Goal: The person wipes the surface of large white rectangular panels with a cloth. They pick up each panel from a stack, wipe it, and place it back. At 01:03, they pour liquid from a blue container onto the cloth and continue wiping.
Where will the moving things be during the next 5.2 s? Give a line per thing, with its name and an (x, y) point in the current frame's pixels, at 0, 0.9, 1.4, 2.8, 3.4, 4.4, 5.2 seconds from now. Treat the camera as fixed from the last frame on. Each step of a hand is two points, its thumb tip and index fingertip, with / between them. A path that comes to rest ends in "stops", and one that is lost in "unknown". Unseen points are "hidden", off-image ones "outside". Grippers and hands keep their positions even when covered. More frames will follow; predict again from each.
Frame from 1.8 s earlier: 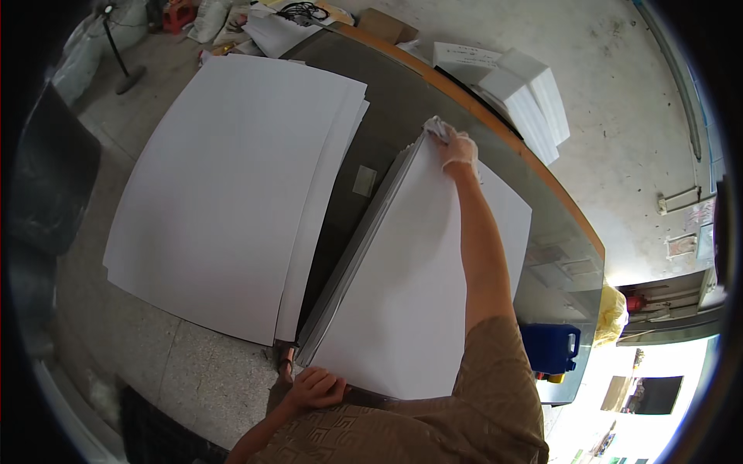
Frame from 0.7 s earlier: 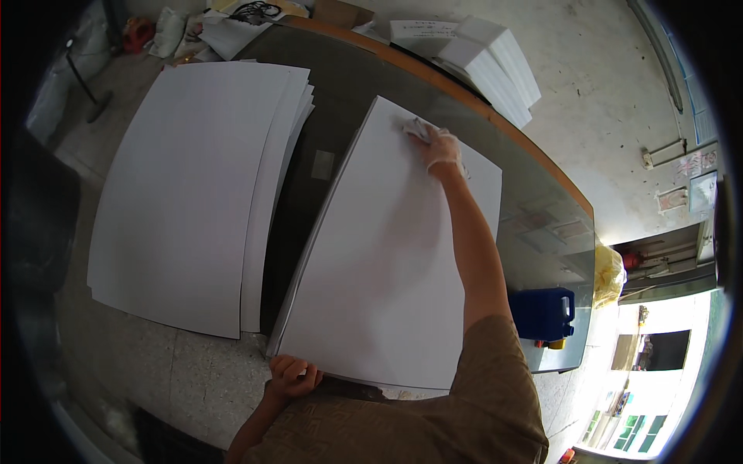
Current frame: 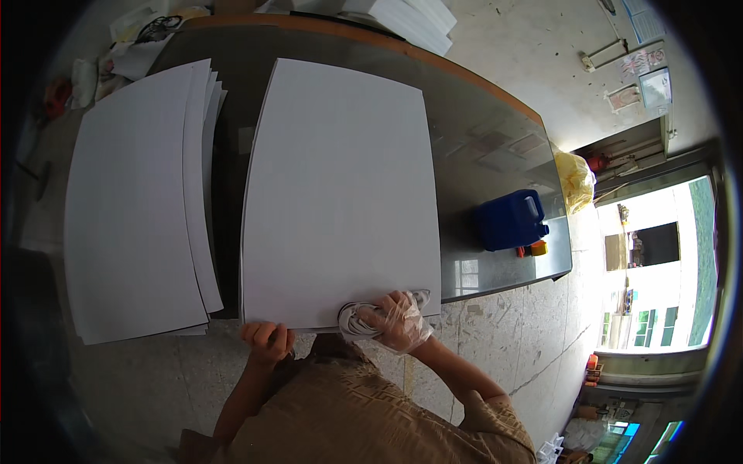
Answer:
crumpled whitish wiping cloth: (369, 317) (390, 205) (404, 217) (438, 351) (419, 292) (474, 298) (466, 317)
large white rectangular panel: (341, 191) (341, 191) (341, 191) (341, 191) (348, 200) (394, 253) (150, 389)
left hand: (288, 329)/(285, 329) (292, 338)/(279, 335) (283, 336)/(278, 335) (262, 281)/(226, 276) (233, 262)/(212, 257) (247, 321)/(257, 317) (166, 309)/(169, 295)
right hand: (367, 331)/(360, 310) (384, 227)/(382, 198) (407, 235)/(402, 208) (432, 356)/(440, 344) (417, 301)/(421, 287) (504, 285)/(477, 263) (486, 302)/(468, 293)

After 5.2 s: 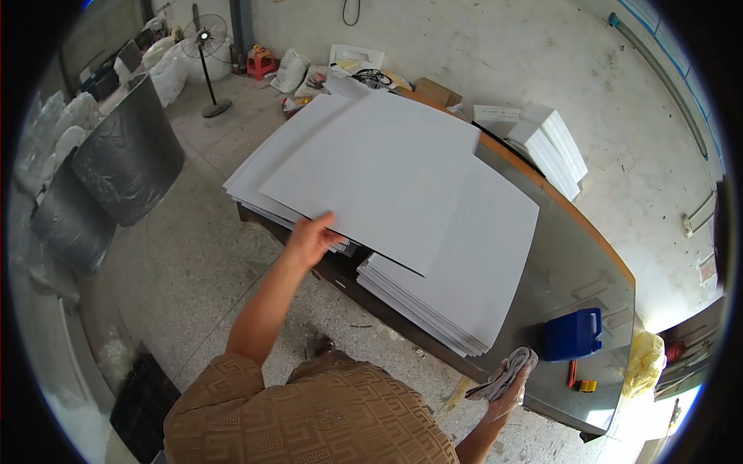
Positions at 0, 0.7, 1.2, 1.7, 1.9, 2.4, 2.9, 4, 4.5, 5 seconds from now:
crumpled whitish wiping cloth: (509, 375) (482, 374) (492, 376) (481, 417) (494, 405) (481, 303) (399, 273) (448, 215) (454, 234) (482, 188)
large white rectangular panel: (374, 172) (328, 160) (323, 156) stops
left hand: (332, 213)/(338, 211) (278, 206)/(276, 206) (346, 221)/(344, 208) (369, 258)/(373, 239) (358, 261)/(362, 245) (378, 306)/(393, 293) (389, 315)/(393, 303) (393, 323)/(388, 307) stops
right hand: (530, 364)/(519, 356) (497, 369)/(493, 359) (495, 376)/(487, 369) (494, 414)/(485, 405) (507, 404)/(498, 393) (470, 313)/(487, 299) (391, 289)/(390, 262) (439, 222)/(447, 211) (449, 244)/(450, 222) (474, 192)/(483, 185)

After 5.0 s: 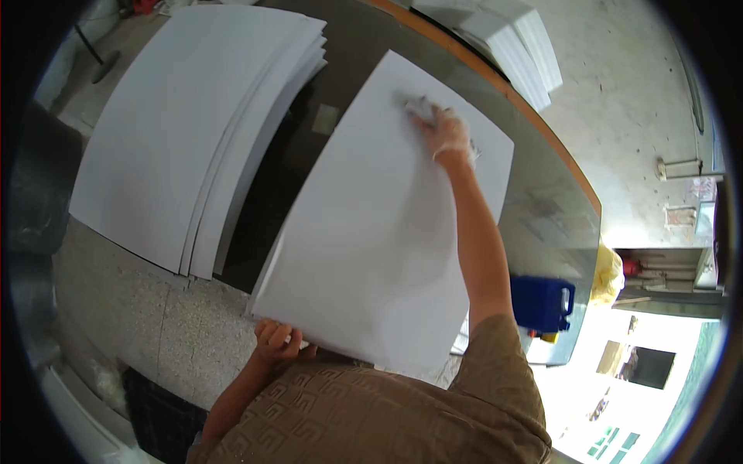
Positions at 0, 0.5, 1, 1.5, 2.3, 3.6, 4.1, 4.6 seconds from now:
crumpled whitish wiping cloth: (428, 115) (389, 307) (459, 101) (405, 347) (478, 100) (447, 313) stops
large white rectangular panel: (389, 215) (389, 215) (389, 215) (389, 215) (389, 215) (387, 192) (387, 189) (391, 186)
left hand: (313, 346)/(300, 336) (313, 344)/(299, 330) (295, 343)/(291, 340) (311, 342)/(297, 325) (299, 342)/(281, 335) (254, 272)/(248, 262) (259, 276)/(246, 265) (291, 291)/(297, 276)
right hand: (416, 123)/(430, 109) (384, 314)/(386, 292) (449, 111)/(465, 100) (400, 357)/(406, 337) (471, 105)/(481, 96) (434, 318)/(452, 308) stops

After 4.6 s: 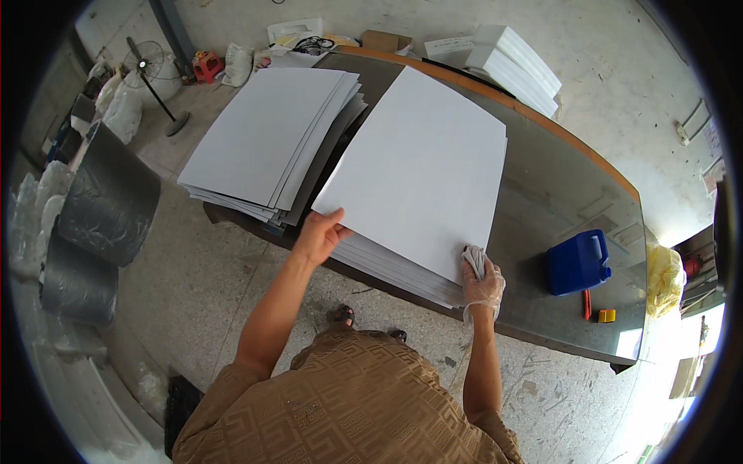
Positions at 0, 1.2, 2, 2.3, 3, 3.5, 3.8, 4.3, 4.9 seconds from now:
crumpled whitish wiping cloth: (475, 261) (446, 246) (353, 224) (377, 191) (408, 139) (443, 132) (424, 160) (412, 174) (442, 150)
large white rectangular panel: (420, 168) (277, 140) stops
left hand: (345, 209)/(351, 206) (212, 185)/(208, 193) (364, 277)/(360, 261) (372, 284)/(368, 264) (364, 293)/(362, 281) (361, 299)/(358, 285) (362, 294)/(358, 278) stops
right hand: (466, 264)/(483, 256) (440, 262)/(449, 232) (339, 243)/(339, 219) (373, 203)/(365, 181) (400, 149)/(405, 135) (435, 140)/(442, 130) (418, 170)/(423, 155) (410, 176)/(414, 161) (429, 165)/(437, 153)

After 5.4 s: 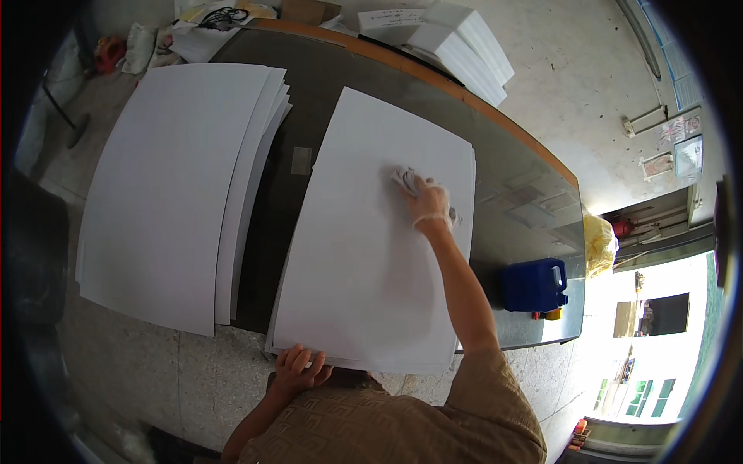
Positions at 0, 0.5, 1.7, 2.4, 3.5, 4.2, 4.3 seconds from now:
crumpled whitish wiping cloth: (412, 183) (395, 149) (343, 247) (374, 344) (417, 318) (423, 263) (413, 296)
left hand: (328, 365)/(322, 354) (328, 366)/(321, 355) (325, 362)/(317, 350) (324, 360)/(314, 350) (320, 368)/(305, 357) (322, 364)/(308, 351) (323, 363)/(308, 349)
right hand: (399, 204)/(410, 190) (380, 167)/(389, 154) (341, 256)/(336, 232) (372, 354)/(366, 332) (412, 324)/(415, 302) (412, 270)/(422, 249) (399, 311)/(408, 287)

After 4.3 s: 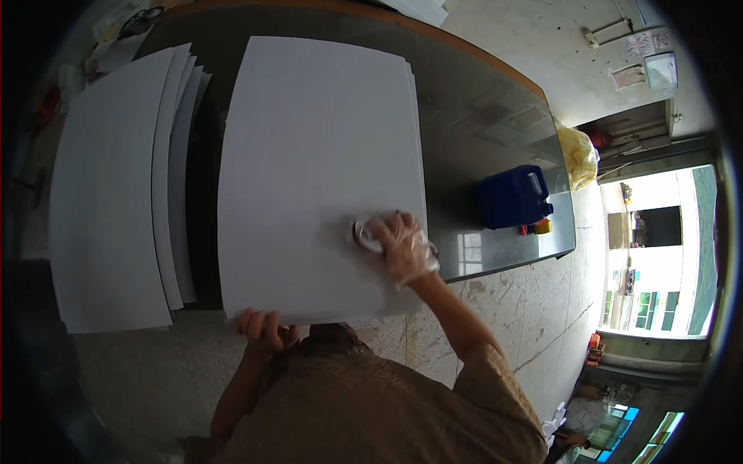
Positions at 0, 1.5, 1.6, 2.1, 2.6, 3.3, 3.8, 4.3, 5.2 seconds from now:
crumpled whitish wiping cloth: (376, 233) (356, 47) (287, 49) (237, 198) (235, 240) (347, 67) (253, 138) (226, 234) (429, 275)
left hand: (296, 325)/(275, 313) (300, 325)/(288, 320) (299, 322)/(285, 320) (296, 326)/(283, 324) (291, 325)/(274, 324) (293, 320)/(273, 319) (294, 319)/(273, 316) (282, 333)/(278, 323) (233, 289)/(223, 282)
right hand: (364, 253)/(369, 225) (344, 49)/(354, 46) (282, 56)/(292, 45) (246, 200)/(236, 188) (250, 217)/(234, 210) (345, 74)/(350, 72) (262, 145)/(263, 136) (253, 228)/(252, 207) (434, 266)/(427, 266)

